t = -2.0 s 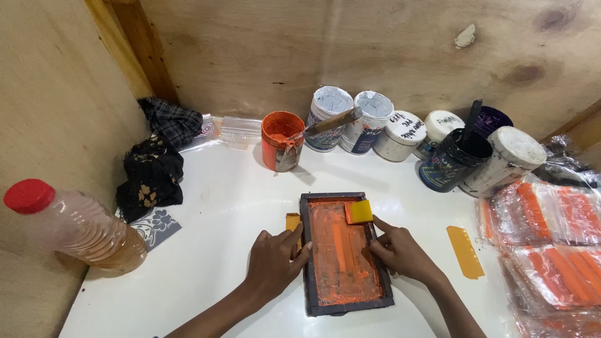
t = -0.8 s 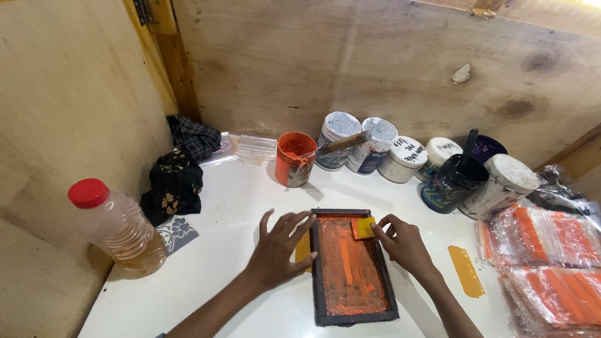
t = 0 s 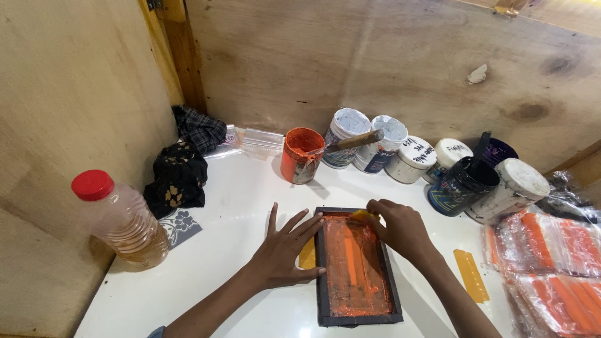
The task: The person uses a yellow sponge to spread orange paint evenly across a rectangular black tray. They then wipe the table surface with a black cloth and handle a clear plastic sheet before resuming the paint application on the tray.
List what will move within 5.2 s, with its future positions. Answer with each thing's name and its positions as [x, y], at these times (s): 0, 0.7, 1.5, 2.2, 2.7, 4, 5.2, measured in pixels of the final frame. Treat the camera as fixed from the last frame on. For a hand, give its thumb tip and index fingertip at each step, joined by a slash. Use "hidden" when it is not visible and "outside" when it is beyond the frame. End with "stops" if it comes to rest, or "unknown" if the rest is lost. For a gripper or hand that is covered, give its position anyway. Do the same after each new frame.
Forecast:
yellow sponge squeegee: [362, 218] [357, 226] [357, 251] [353, 238] [344, 217] [341, 221] [348, 285]
right hand: [365, 217]/[367, 214] [373, 236]/[365, 223] [368, 267]/[364, 263] [360, 236]/[360, 241] [343, 218]/[345, 215] [347, 227]/[344, 225] [365, 296]/[353, 285]

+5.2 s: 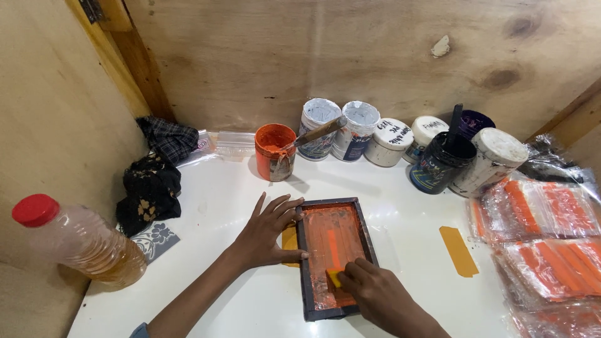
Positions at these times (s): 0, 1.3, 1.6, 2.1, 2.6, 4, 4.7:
yellow sponge squeegee: [335, 278] [318, 233] [328, 260] [350, 271] [335, 211] [350, 226] [353, 214]
left hand: [308, 259]/[303, 219] [309, 258]/[303, 221] [309, 259]/[301, 220] [308, 260]/[303, 214] [310, 259]/[304, 221] [307, 259]/[304, 216] [298, 227]/[293, 208]
right hand: [353, 286]/[340, 277] [327, 232]/[325, 233] [341, 258]/[328, 251] [356, 275]/[346, 271] [335, 212]/[337, 211] [356, 221]/[351, 211] [373, 204]/[371, 195]

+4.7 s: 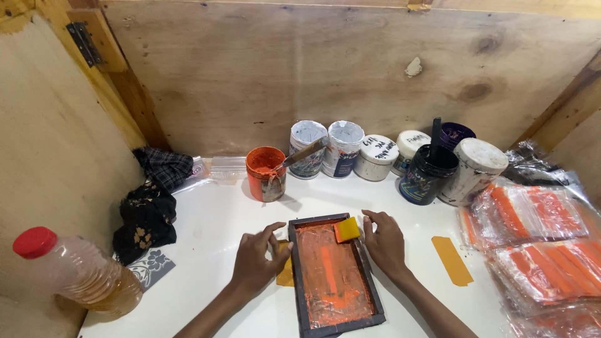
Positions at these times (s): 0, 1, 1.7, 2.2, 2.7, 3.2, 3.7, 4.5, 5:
black rectangular screen tray with orange paint: [333, 274] [333, 274] [334, 273] [334, 272] [333, 272] [333, 270] [309, 260] [281, 248] [315, 267]
yellow sponge squeegee: [347, 230] [347, 230] [347, 230] [347, 230] [347, 230] [347, 225] [326, 217] [299, 199] [327, 219]
clear plastic sheet with orange stripe: hidden hidden hidden hidden hidden hidden [347, 247] [329, 271] [325, 271]
left hand: [291, 246]/[286, 227] [303, 259]/[293, 227] [301, 255]/[300, 233] [300, 257]/[298, 232] [300, 256]/[296, 230] [299, 254]/[296, 228] [275, 239]/[286, 222] [247, 225]/[236, 206] [278, 249]/[280, 230]
right hand: [365, 218]/[363, 210] [359, 231]/[359, 214] [357, 234]/[359, 214] [360, 229]/[360, 214] [361, 230]/[359, 213] [362, 229]/[360, 213] [366, 229]/[361, 214] [334, 275]/[335, 254] [342, 251]/[338, 232]

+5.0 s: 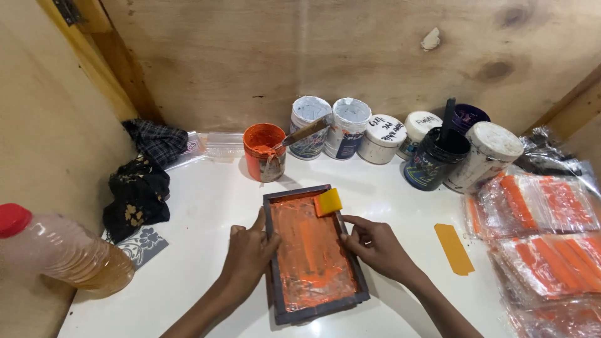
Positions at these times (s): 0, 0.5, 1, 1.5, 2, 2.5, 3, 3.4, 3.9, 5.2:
black rectangular screen tray with orange paint: [313, 253] [336, 249] [397, 206] [374, 221] [344, 256] [340, 258] stops
yellow sponge squeegee: [328, 203] [345, 200] [412, 169] [390, 182] [356, 210] [352, 213] [351, 212] [352, 212] [350, 213] [326, 208]
left hand: [275, 232]/[278, 213] [290, 233]/[281, 206] [309, 278]/[310, 279] [306, 274]/[300, 272] [294, 253]/[295, 251] [291, 249]/[294, 244] [294, 249]/[294, 244] [293, 246]/[290, 239] [302, 236]/[303, 205] [305, 241]/[300, 202]
right hand: [342, 237]/[338, 217] [363, 234]/[358, 214] [424, 201]/[423, 188] [404, 214]/[401, 200] [370, 242]/[369, 231] [366, 245]/[365, 233] [363, 245]/[363, 233] [359, 245]/[364, 231] [358, 211]/[368, 198] [336, 209]/[331, 206]

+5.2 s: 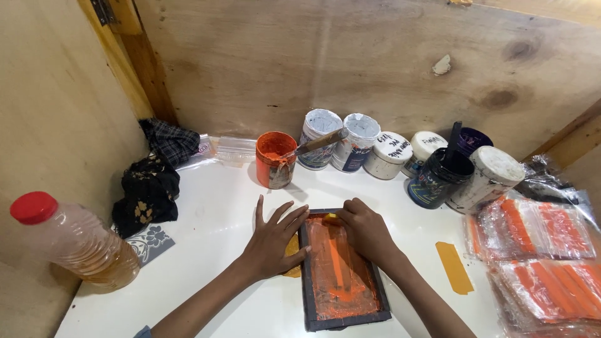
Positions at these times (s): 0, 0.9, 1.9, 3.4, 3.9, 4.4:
yellow sponge squeegee: [332, 219] [331, 243] [342, 294] [337, 261] [347, 234] [336, 217]
right hand: [341, 220]/[337, 217] [346, 247]/[338, 238] [354, 298]/[349, 285] [346, 271]/[347, 270] [352, 235]/[352, 227] [337, 222]/[337, 221]

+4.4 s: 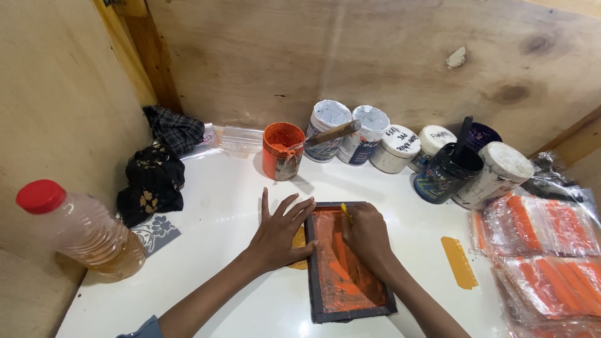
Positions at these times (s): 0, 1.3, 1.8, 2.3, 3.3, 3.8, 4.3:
yellow sponge squeegee: [344, 211] [344, 289] [362, 220] [361, 225] stops
left hand: [318, 244]/[315, 207] [318, 245]/[315, 203] [321, 244]/[317, 204] [310, 231]/[305, 198] [321, 245]/[315, 216] [318, 244]/[318, 218] [316, 244]/[320, 221]
right hand: [345, 216]/[344, 215] [361, 291]/[348, 286] [374, 218]/[369, 203] [368, 223]/[367, 210] [381, 234]/[374, 210] [367, 240]/[372, 216] [370, 239]/[374, 216]

